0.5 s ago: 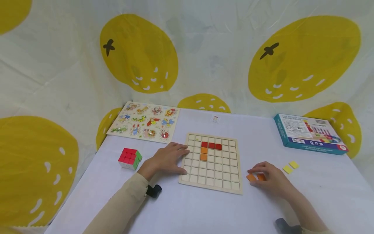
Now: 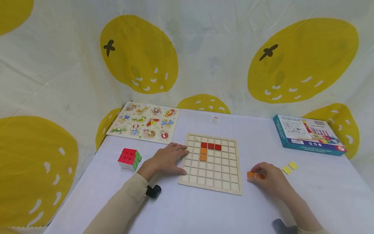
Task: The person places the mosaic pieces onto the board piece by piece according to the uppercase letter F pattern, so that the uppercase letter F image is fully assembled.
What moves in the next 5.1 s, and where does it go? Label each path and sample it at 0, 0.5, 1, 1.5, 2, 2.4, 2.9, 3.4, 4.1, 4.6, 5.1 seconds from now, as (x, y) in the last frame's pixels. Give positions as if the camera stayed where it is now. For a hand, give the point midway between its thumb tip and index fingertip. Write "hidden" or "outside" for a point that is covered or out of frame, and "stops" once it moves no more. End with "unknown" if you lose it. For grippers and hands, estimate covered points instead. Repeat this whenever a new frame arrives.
orange square mosaic tile: (251, 175) (253, 167) (248, 161) (233, 160) (210, 162) (204, 163) stops
right hand: (253, 178) (257, 169) (251, 162) (237, 160) (214, 164) (209, 165) (208, 166) (208, 167) (214, 161) (244, 161) (265, 177)

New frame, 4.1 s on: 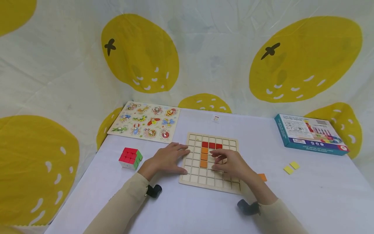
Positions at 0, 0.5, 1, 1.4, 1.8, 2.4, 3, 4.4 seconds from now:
orange square mosaic tile: (262, 177) (262, 177) (262, 177) (262, 177) (262, 178) (256, 170) (240, 168) (203, 171)
right hand: (215, 161) (245, 161) (267, 176) (266, 178) (267, 179) (261, 173) (244, 171) (207, 174)

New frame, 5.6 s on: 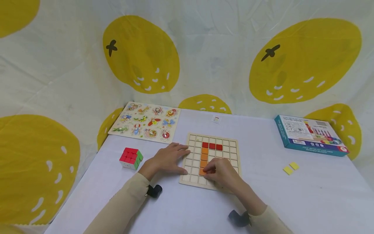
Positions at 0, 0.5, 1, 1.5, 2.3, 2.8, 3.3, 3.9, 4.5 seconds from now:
yellow square mosaic tile: (288, 170) (288, 170) (288, 170) (288, 169) (287, 170) (285, 168) (282, 162) (244, 160) (217, 158)
right hand: (207, 175) (229, 159) (278, 160) (288, 169) (291, 173) (289, 169) (287, 163) (249, 163) (222, 161)

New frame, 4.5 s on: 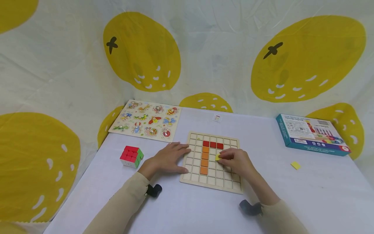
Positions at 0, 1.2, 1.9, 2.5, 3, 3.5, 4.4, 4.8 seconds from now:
right hand: (223, 160) (217, 160) (217, 160) (239, 150) (281, 155) (302, 168) (301, 171) (298, 167)

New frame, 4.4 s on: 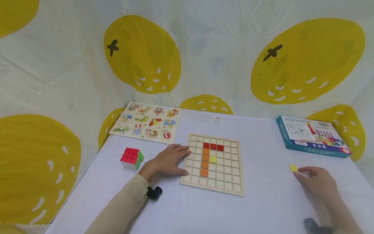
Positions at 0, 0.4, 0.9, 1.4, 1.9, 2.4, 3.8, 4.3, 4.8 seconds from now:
yellow square mosaic tile: (293, 168) (293, 168) (295, 169) (289, 164) (266, 159) (240, 158) (220, 160) stops
right hand: (301, 173) (299, 169) (300, 171) (294, 164) (270, 161) (244, 161) (226, 161) stops

